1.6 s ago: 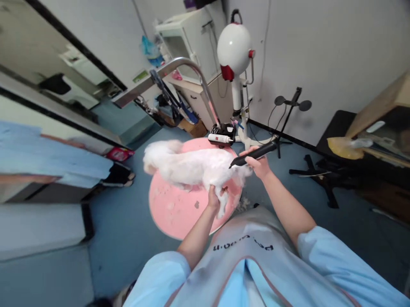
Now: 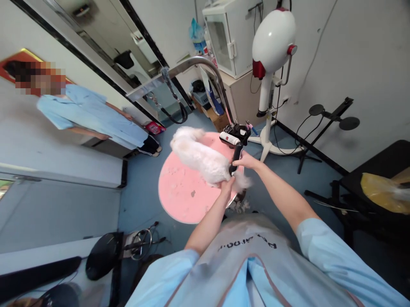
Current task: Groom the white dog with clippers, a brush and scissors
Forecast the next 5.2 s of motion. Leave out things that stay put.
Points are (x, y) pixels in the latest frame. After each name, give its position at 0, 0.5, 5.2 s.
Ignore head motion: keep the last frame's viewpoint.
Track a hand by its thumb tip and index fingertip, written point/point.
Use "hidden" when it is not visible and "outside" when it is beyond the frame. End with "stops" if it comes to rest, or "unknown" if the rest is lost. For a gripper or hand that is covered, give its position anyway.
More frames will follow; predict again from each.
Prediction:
white dog: (204, 159) (202, 159) (194, 143)
black and silver hair clipper: (236, 159) (232, 171) (276, 183)
left hand: (234, 177)/(233, 175) (227, 190)/(221, 195) (210, 151)/(217, 146)
right hand: (234, 163)/(233, 160) (228, 177)/(226, 173) (275, 178)/(275, 179)

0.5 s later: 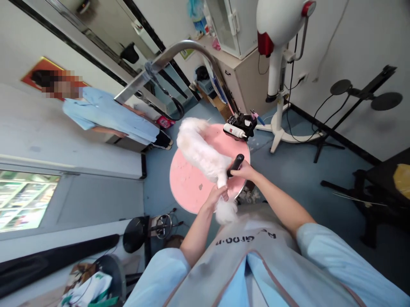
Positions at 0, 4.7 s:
white dog: (204, 154) (196, 137)
black and silver hair clipper: (236, 165) (284, 178)
left hand: (230, 186)/(225, 190) (213, 144)/(221, 139)
right hand: (232, 172)/(229, 168) (283, 173)/(283, 173)

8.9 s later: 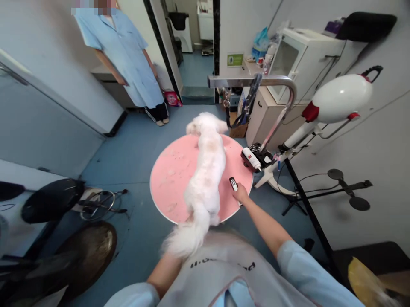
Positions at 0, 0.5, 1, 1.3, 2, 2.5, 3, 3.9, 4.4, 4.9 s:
white dog: hidden (215, 169) (216, 167) (215, 165) (212, 159) hidden hidden (210, 150) (213, 148) (212, 147)
black and silver hair clipper: (235, 188) (230, 196) stops
slim white and black paw trimmer: hidden hidden (285, 155) (255, 219) (224, 217) (207, 207) (209, 222) (215, 220) (231, 246) (231, 242)
right hand: (232, 190)/(235, 187) (262, 159)/(269, 160) (290, 166)/(294, 164) (249, 223)/(249, 220) (210, 221)/(213, 212) (194, 216)/(203, 206) (194, 231)/(200, 230) (201, 223)/(208, 217) (218, 236)/(230, 233) unknown

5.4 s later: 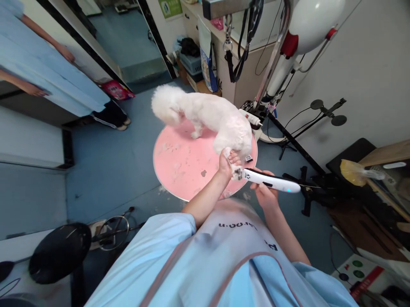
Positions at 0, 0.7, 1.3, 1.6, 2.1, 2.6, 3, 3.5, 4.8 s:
white dog: (210, 113) (211, 113) (209, 111) (206, 111) (198, 109) (191, 104) (188, 106) (189, 107) (197, 108)
slim white and black paw trimmer: (271, 181) (255, 170) (248, 163) (249, 164) (246, 165) (253, 158) (251, 169) (242, 174) (265, 199)
left hand: (229, 149)/(229, 154) (231, 146)/(232, 155) (223, 141)/(228, 151) (221, 139)/(226, 149) (221, 140)/(224, 151) (223, 138)/(225, 150) (221, 148)/(220, 157) (219, 147)/(215, 157) (237, 192)/(238, 185)
right hand: (255, 182)/(257, 174) (240, 178)/(239, 168) (239, 172)/(236, 165) (236, 169)/(236, 162) (233, 168)/(235, 161) (235, 159)/(239, 155) (234, 173)/(239, 166) (227, 177)/(233, 170) (255, 200)/(258, 196)

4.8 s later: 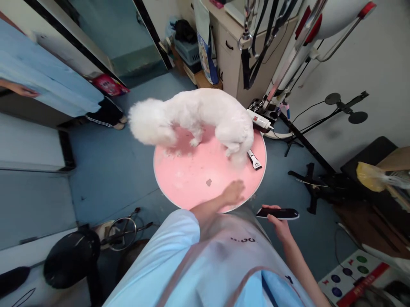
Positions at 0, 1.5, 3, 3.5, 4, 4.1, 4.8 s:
white dog: (200, 111) hidden (166, 127) (169, 129) (163, 129) (164, 129) (166, 131)
slim white and black paw trimmer: (278, 214) (217, 184) hidden (212, 175) (200, 163) (199, 163) (205, 169)
right hand: (267, 215)/(270, 209) (209, 185)/(214, 183) unknown

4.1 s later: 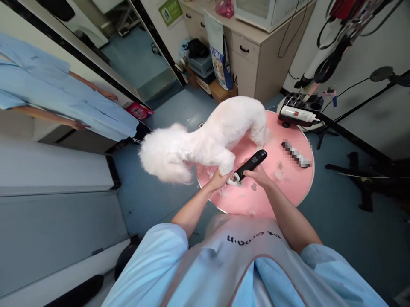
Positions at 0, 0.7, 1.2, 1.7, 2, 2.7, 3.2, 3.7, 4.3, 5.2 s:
slim white and black paw trimmer: (250, 165) (258, 170) (242, 170) (247, 171) (252, 166) (253, 169) (252, 168) (249, 170) (246, 165) (253, 171)
right hand: (242, 172)/(243, 165) (244, 172)/(247, 168) (234, 174)/(236, 169) (238, 176)/(240, 169) (240, 173)/(242, 167) (249, 173)/(254, 171) (246, 165)/(251, 169) (242, 168)/(246, 173) (238, 162)/(244, 167) (248, 166)/(247, 171)

